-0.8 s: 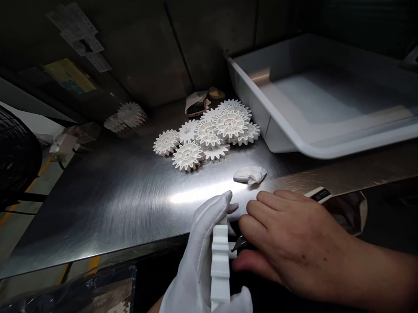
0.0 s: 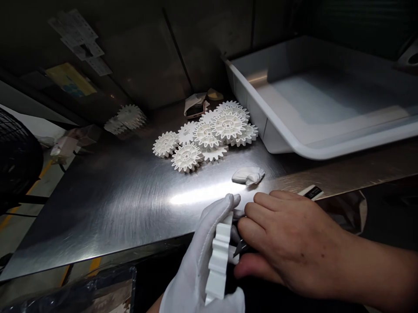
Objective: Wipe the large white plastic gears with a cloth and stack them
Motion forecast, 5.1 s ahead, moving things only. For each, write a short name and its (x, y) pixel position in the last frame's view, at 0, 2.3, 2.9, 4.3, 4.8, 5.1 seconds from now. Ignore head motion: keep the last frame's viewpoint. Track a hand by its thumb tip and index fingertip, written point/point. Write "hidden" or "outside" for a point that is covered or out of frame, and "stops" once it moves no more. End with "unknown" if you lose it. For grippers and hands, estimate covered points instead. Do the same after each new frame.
large white plastic gear: (219, 258) (222, 250) (220, 245) (225, 241) (215, 248) (215, 250)
slim metal utility knife: (278, 220) (280, 234) (286, 231) (289, 231) (293, 245) (297, 257)
left hand: (237, 249)/(240, 213) (223, 210)/(237, 200) (234, 236)/(231, 194) (221, 223)/(229, 195) (179, 230)/(235, 196) (169, 254)/(228, 198)
right hand: (236, 273)/(253, 245) (247, 264)/(242, 263) (235, 265)/(253, 241) (242, 269)/(265, 252) (283, 259)/(249, 243) (277, 233)/(268, 247)

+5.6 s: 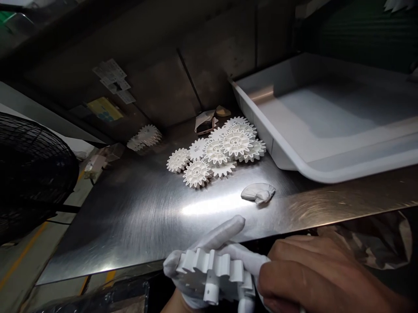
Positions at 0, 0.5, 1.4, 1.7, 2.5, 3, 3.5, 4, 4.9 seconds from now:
large white plastic gear: (214, 274) (229, 251) (204, 254) (185, 262) (175, 276) (196, 271) (218, 297) (243, 302) outside
slim metal utility knife: (303, 265) (301, 245) (263, 174) (259, 181) (269, 185) stops
wadded white cloth: (258, 193) (258, 193) (258, 193) (258, 193) (252, 200) (266, 215) (285, 237) (284, 285) (290, 307)
left hand: (173, 265)/(237, 221) (263, 298)/(216, 194) (239, 279)/(165, 237) (226, 279)/(144, 236) (223, 294)/(139, 229) (169, 255)/(212, 208) (215, 244)/(255, 249) (232, 241)/(260, 250) (234, 255)/(258, 274)
right hand: (270, 295)/(267, 299) (282, 244)/(269, 237) (263, 181)/(250, 168) (257, 186)/(245, 174) (251, 211)/(238, 197) unknown

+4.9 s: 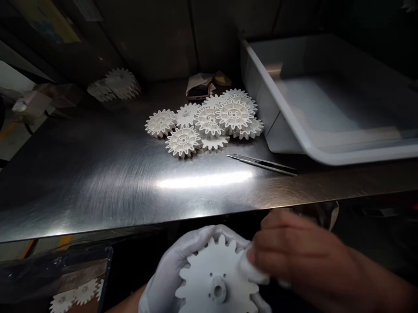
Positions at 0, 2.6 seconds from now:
large white plastic gear: (218, 283) (228, 304)
wadded white cloth: (256, 268) (243, 239)
left hand: (214, 226)/(238, 243) (230, 226)/(255, 257)
right hand: (274, 270)/(250, 261) (251, 234)/(232, 246)

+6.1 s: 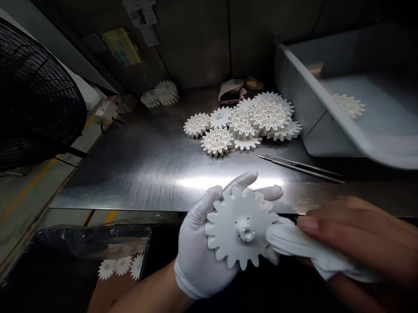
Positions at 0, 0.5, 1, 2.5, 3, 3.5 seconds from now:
large white plastic gear: (243, 228) (254, 220) (235, 212) (260, 214) hidden hidden
wadded white cloth: hidden (251, 263) (325, 235) (337, 208) (321, 206) (290, 205)
left hand: (218, 185)/(252, 174) (234, 182)/(260, 176) (208, 180)/(227, 164) (264, 209)/(283, 220) unknown

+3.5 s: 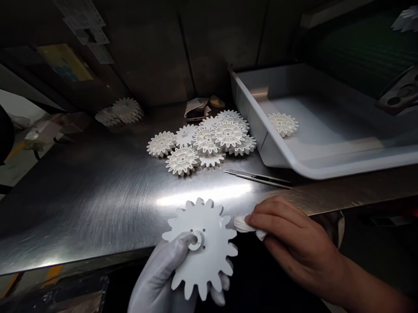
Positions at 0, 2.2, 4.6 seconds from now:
large white plastic gear: hidden (201, 237) (119, 195)
wadded white cloth: (248, 226) (251, 246) hidden
right hand: (271, 238)/(247, 225) (257, 241)/(249, 231) unknown

